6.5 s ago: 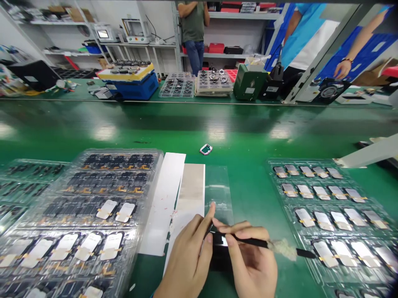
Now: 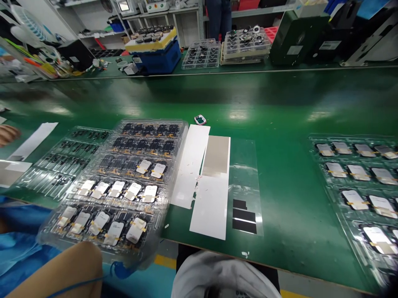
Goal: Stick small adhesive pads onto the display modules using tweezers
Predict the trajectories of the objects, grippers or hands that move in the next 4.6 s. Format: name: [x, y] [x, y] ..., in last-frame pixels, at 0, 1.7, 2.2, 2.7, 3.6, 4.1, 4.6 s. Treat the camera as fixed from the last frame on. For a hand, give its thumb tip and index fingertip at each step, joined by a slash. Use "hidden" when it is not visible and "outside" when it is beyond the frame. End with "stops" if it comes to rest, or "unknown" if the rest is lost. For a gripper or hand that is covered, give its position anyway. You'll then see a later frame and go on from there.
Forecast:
black tweezers with taped grip: hidden hidden [300, 232] [310, 226] [287, 205] [285, 204] [305, 208]
display module with orange flex cable: [136, 230] [152, 215] [148, 216] [154, 216] [232, 218] [234, 221] [229, 222]

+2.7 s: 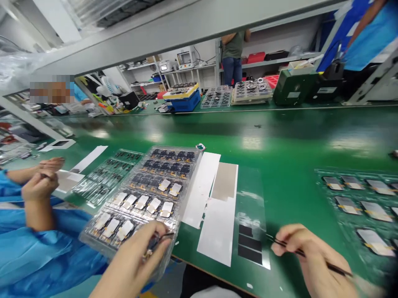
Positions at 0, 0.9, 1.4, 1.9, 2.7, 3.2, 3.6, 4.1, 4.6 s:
black tweezers with taped grip: [309, 257] [291, 236] [289, 235] [305, 238] [309, 242] [304, 238] stops
display module with orange flex cable: [163, 238] [243, 255] [245, 260] [240, 260] [236, 233] [240, 235] stops
left hand: [169, 239]/[165, 243] [249, 247]/[254, 250] [249, 247]/[252, 250] [241, 241]/[249, 245] [244, 222]/[253, 203] [241, 222]/[248, 196] stops
right hand: [296, 234]/[287, 252] [268, 232]/[272, 232] [267, 233]/[275, 231] [280, 230]/[292, 235] [271, 225]/[285, 232] [268, 222]/[282, 228] stops

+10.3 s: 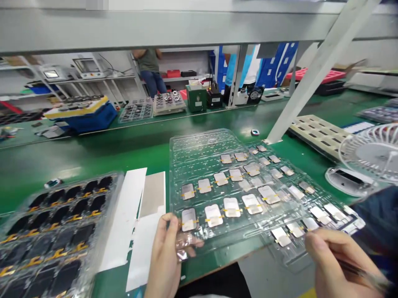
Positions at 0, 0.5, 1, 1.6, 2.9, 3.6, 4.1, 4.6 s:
black tweezers with taped grip: hidden outside outside [293, 282] [323, 248] [334, 256] hidden hidden
clear plastic tray of silver-backed modules: [221, 186] [255, 194] [254, 194] [261, 193] [270, 193] [273, 196] [231, 183] [231, 183]
left hand: [182, 213]/[177, 220] [236, 235]/[222, 213] [229, 250]/[235, 231] [240, 250]/[245, 239] [269, 272]/[268, 245] [285, 291]/[274, 252] [75, 296]/[86, 284] outside

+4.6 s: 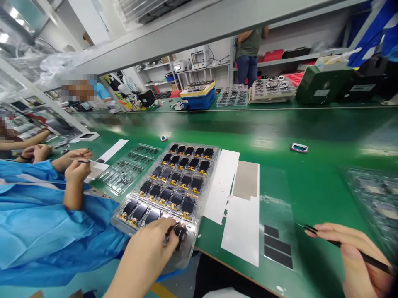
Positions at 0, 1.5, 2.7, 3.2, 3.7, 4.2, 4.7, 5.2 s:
black tweezers with taped grip: hidden [319, 257] [258, 230] [285, 231] [293, 228] [290, 230] [293, 237] [286, 243]
display module with orange flex cable: [178, 233] [251, 222] [221, 209] [239, 216] [243, 217] [242, 213] stops
white sheet of beige adhesive pads: [243, 208] [267, 210] [265, 202] stops
clear film with black adhesive pads: [275, 214] [301, 213] stops
left hand: [170, 230]/[174, 232] [252, 224]/[253, 229] [222, 202]/[218, 207] [240, 209]/[234, 214] [248, 217]/[242, 218] [247, 213]/[244, 217] [249, 210]/[245, 212] [247, 212]/[244, 212]

